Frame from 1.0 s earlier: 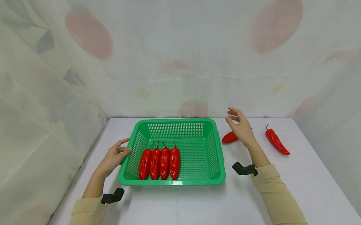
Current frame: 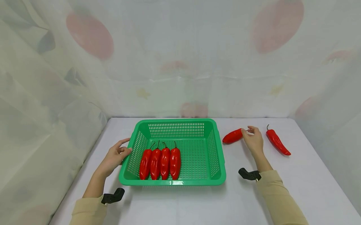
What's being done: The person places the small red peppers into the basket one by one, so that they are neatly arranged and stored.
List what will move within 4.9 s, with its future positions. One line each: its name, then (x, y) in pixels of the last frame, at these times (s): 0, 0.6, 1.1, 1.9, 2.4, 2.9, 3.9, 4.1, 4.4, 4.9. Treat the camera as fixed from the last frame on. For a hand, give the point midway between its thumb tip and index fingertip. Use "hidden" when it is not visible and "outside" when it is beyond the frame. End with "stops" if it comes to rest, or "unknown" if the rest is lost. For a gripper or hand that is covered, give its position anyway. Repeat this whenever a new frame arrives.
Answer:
small red pepper: (234, 136) (234, 135) (233, 136) (232, 136) (232, 136) (232, 136) (232, 134) (232, 132) (232, 128) (231, 123)
right hand: (243, 128) (241, 132) (238, 131) (235, 129) (234, 130) (231, 130) (231, 127) (231, 125) (232, 121) (230, 115)

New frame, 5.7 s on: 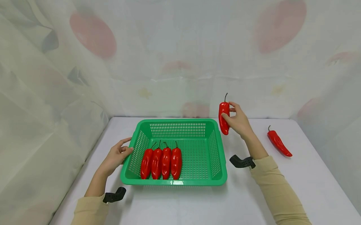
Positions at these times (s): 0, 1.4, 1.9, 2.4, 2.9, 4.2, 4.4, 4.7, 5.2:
small red pepper: (224, 117) (203, 130) (198, 136) (193, 141) (190, 148) (187, 158) (187, 159) (187, 160) (187, 162)
right hand: (223, 108) (200, 121) (193, 125) (188, 132) (183, 139) (180, 149) (180, 151) stops

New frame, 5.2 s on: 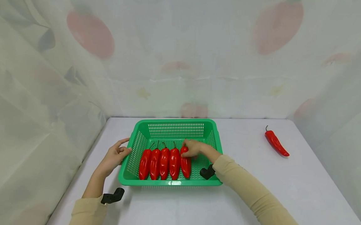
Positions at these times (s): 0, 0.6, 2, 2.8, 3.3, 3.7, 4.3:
right hand: (178, 152) (182, 145) (182, 152) (183, 142) (190, 133) (203, 126) (235, 113)

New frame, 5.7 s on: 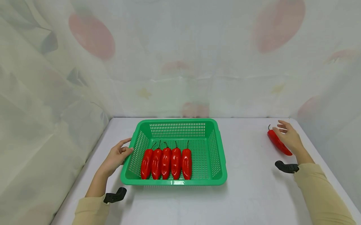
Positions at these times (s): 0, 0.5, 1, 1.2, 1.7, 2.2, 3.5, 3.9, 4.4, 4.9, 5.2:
small red pepper: (278, 142) (278, 142) (278, 142) (277, 142) (277, 141) (276, 136) (256, 125) (246, 123) (234, 120) (222, 123) (216, 126)
right hand: (274, 124) (275, 131) (274, 135) (273, 135) (273, 137) (272, 134) (254, 116) (244, 113) (232, 111) (219, 113) (212, 115)

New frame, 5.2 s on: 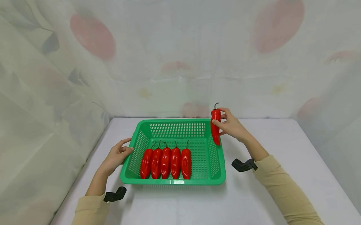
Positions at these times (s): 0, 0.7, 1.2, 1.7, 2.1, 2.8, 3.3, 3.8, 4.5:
small red pepper: (215, 127) (203, 136) (198, 146) (195, 150) (195, 152) (195, 157) (196, 159) (196, 159) (196, 162)
right hand: (211, 116) (198, 126) (191, 136) (188, 140) (188, 143) (189, 146) (189, 151) (190, 145) (190, 149)

